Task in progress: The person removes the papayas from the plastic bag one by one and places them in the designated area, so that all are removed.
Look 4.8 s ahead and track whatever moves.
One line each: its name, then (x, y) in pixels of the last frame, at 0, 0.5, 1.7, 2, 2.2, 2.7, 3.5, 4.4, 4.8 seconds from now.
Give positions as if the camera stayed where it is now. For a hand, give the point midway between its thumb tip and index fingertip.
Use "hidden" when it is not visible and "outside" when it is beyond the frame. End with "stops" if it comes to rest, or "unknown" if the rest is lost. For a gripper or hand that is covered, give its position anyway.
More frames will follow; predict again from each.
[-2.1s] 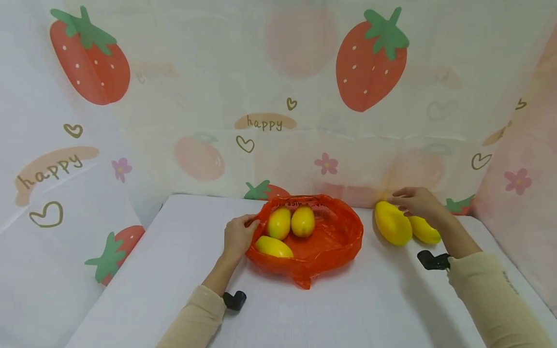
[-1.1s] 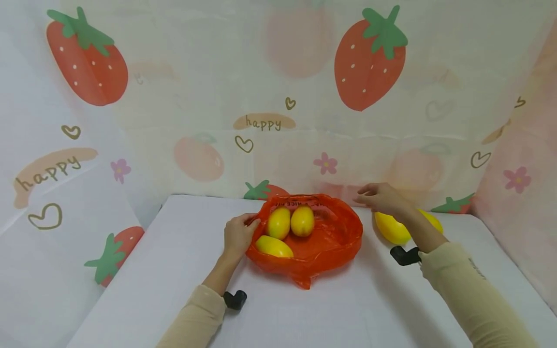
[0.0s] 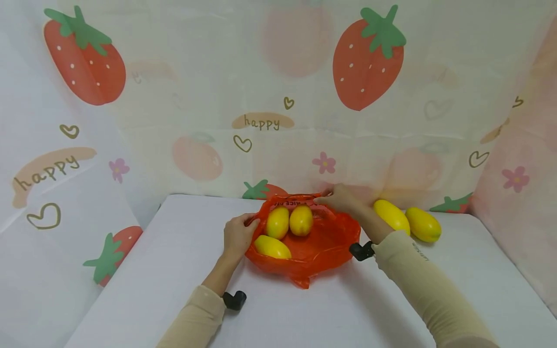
yellow papaya: (301, 220) (301, 220) (300, 221) (300, 221) (301, 221) (305, 221) (310, 220) (312, 218) (314, 217)
right hand: (312, 200) (304, 203) (296, 210) (296, 211) (297, 212) (300, 213) (303, 211) (306, 210) (308, 208)

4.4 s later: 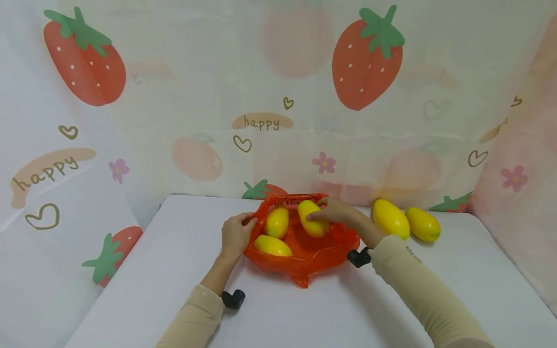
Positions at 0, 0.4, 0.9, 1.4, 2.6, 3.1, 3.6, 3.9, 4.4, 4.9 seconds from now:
yellow papaya: (312, 218) (314, 217) (317, 212) (320, 209) (336, 193) (346, 190) (356, 189) (363, 188) (375, 188) (384, 187)
right hand: (306, 210) (307, 208) (310, 205) (311, 202) (329, 186) (338, 182) (346, 182) (353, 181) (362, 182) (372, 181)

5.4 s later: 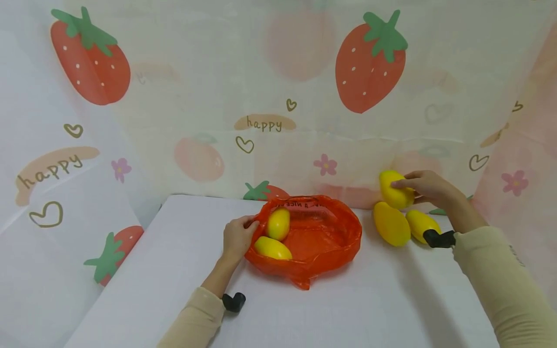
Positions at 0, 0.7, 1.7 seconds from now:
yellow papaya: (396, 189) (415, 194) (435, 202)
right hand: (384, 183) (402, 186) (421, 194)

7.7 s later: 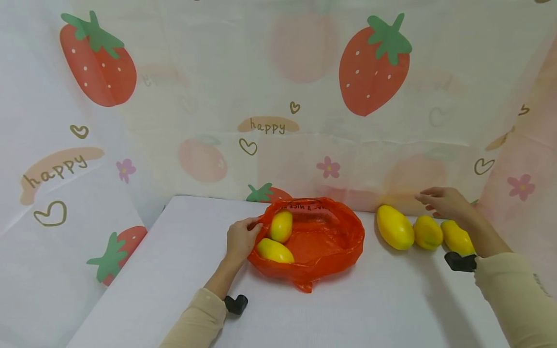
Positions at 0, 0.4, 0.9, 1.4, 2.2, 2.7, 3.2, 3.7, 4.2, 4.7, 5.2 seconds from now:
right hand: (404, 193) (389, 192) (373, 192) (356, 194) (325, 200) (312, 202) (301, 204) (292, 208) (287, 211) (284, 214) (283, 215)

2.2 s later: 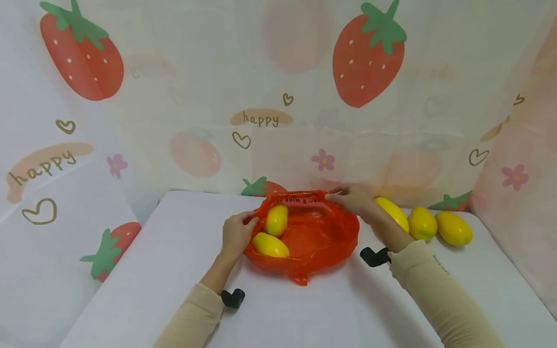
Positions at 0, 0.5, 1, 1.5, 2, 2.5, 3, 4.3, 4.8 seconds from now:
right hand: (320, 194) (307, 196) (296, 198) (287, 202) (282, 205) (279, 208) stops

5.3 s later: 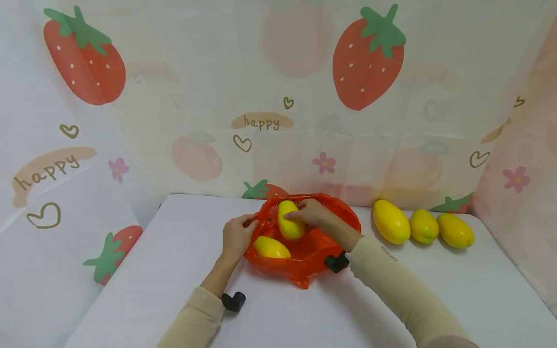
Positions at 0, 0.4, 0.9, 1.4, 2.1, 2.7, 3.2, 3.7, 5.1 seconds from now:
yellow papaya: (291, 220) (296, 217) (307, 206) (320, 203) (332, 200) (342, 201) (355, 205) (367, 212) (394, 244)
right hand: (287, 210) (290, 206) (299, 199) (312, 194) (324, 191) (334, 192) (346, 196) (357, 202) (382, 231)

